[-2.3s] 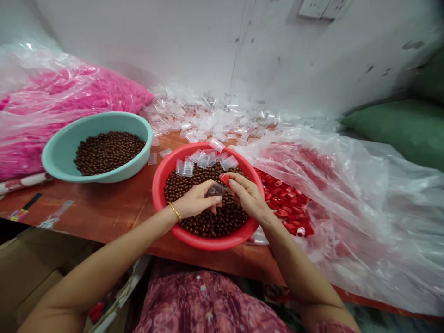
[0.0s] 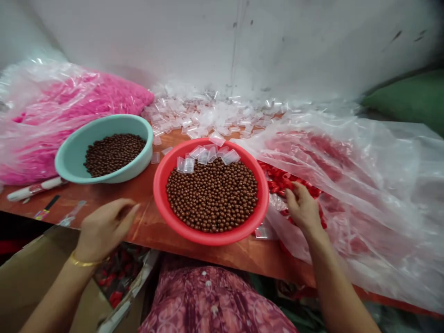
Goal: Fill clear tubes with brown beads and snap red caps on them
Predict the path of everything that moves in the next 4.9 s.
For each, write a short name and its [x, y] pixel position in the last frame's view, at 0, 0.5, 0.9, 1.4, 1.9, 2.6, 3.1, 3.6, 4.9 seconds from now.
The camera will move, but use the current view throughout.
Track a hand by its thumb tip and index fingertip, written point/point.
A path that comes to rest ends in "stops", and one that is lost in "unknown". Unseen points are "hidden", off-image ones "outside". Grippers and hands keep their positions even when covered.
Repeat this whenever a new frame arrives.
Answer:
clear plastic tube: [189, 166] [191, 160] [196, 173] [182, 194] [196, 190] [214, 184] [214, 187] [214, 186] [212, 195]
red cap: hidden [253, 185] [246, 180] [255, 156] [250, 154] [241, 179] [232, 180] [227, 174] [218, 189]
left hand: [139, 210]/[138, 210] [189, 169]/[185, 164] [197, 178]/[196, 174] [189, 199]/[184, 203] [201, 193]/[202, 197] [223, 194]/[220, 185] [223, 198]/[220, 194] [223, 195]/[218, 190] [223, 200]/[216, 199]
right hand: [285, 189]/[283, 184] [247, 190]/[246, 182] [232, 182]/[233, 176] [229, 162]/[235, 173] [240, 154]/[239, 158] [240, 173]/[234, 180] [219, 187]/[219, 187] [229, 178]/[225, 177] [229, 200]/[214, 181]

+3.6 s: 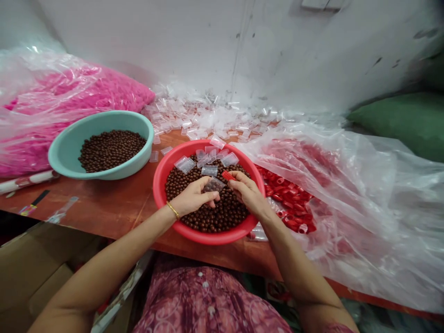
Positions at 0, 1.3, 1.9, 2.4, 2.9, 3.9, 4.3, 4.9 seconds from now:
clear plastic tube: [214, 186] [212, 194] [216, 205] [180, 210] hidden hidden hidden hidden
red cap: [228, 176] [219, 189] [221, 203] [185, 204] hidden hidden hidden hidden
red cap: hidden hidden hidden hidden hidden [258, 180] [252, 177] [227, 180]
left hand: [223, 195]/[218, 190] [224, 200]/[216, 199] [220, 212]/[216, 210] [189, 208]/[188, 201] [116, 224]/[122, 216] [202, 189]/[202, 195] [219, 186]/[220, 178] [228, 193]/[223, 189]
right hand: [229, 179]/[225, 178] [229, 200]/[216, 180] [223, 170]/[202, 163] [267, 174]/[256, 169] [274, 190]/[272, 189] [251, 186]/[248, 183] [249, 183]/[242, 179] [231, 188]/[221, 181]

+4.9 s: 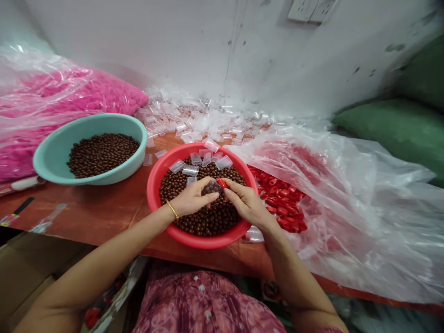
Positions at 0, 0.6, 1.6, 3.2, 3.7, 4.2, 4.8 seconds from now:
clear plastic tube: [212, 189] [213, 186] [210, 199] hidden hidden hidden hidden
red cap: [221, 183] [215, 176] [217, 197] hidden hidden hidden hidden
clear plastic tube: [191, 181] [191, 181] [191, 181] [191, 181] [195, 186] [208, 186] [215, 187]
red cap: hidden hidden hidden hidden [263, 187] [244, 186] [230, 174]
left hand: [223, 196]/[218, 192] [222, 195]/[218, 191] [215, 209]/[212, 205] unknown
right hand: [225, 191]/[216, 184] [223, 172]/[226, 174] [218, 181]/[206, 181] [261, 193]/[261, 192] [258, 197]/[257, 194] [244, 195]/[240, 189] [233, 180]/[225, 176]

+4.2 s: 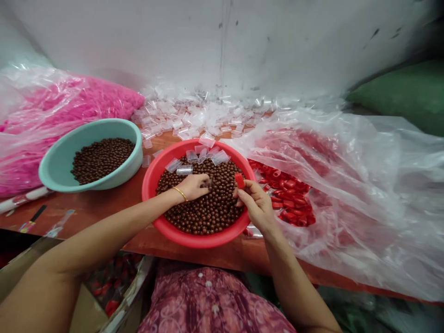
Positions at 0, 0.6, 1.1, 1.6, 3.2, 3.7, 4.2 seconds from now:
clear plastic tube: [206, 183] [207, 186] [207, 186] [207, 186] [193, 208] hidden hidden
red cap: [239, 181] [222, 171] [214, 178] [219, 175] [199, 203] hidden hidden
left hand: [207, 189]/[209, 187] [216, 196]/[217, 184] [217, 195]/[212, 190] [217, 195]/[214, 190] [196, 211]/[192, 206] [104, 234]/[105, 234] [184, 175]/[185, 177]
right hand: [239, 191]/[236, 185] [225, 176]/[217, 173] [219, 183]/[210, 170] [223, 181]/[215, 170] [249, 163]/[235, 159] [263, 185]/[269, 186] unknown

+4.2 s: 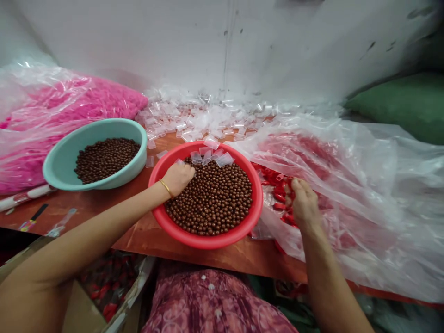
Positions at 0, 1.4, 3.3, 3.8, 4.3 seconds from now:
clear plastic tube: [178, 166] [178, 166] [178, 166] [192, 176] [207, 186]
left hand: [189, 175]/[189, 177] [220, 196]/[219, 192] unknown

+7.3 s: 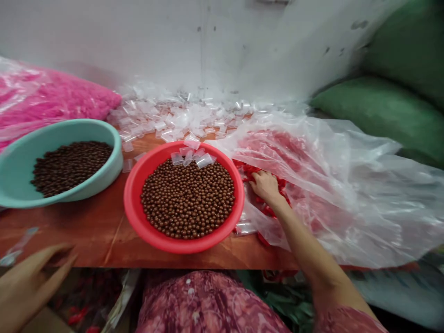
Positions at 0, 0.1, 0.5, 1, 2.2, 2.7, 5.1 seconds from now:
clear plastic tube: [178, 159] [178, 159] [177, 157] [168, 187] [189, 186] [188, 185] hidden
red cap: hidden hidden hidden hidden [219, 170] [203, 174] hidden
right hand: [250, 180]/[251, 177] [247, 183]/[247, 182] [243, 192]/[245, 192] [247, 194]/[243, 193] [215, 178]/[215, 177] [193, 187]/[198, 180] [256, 185]/[251, 184]

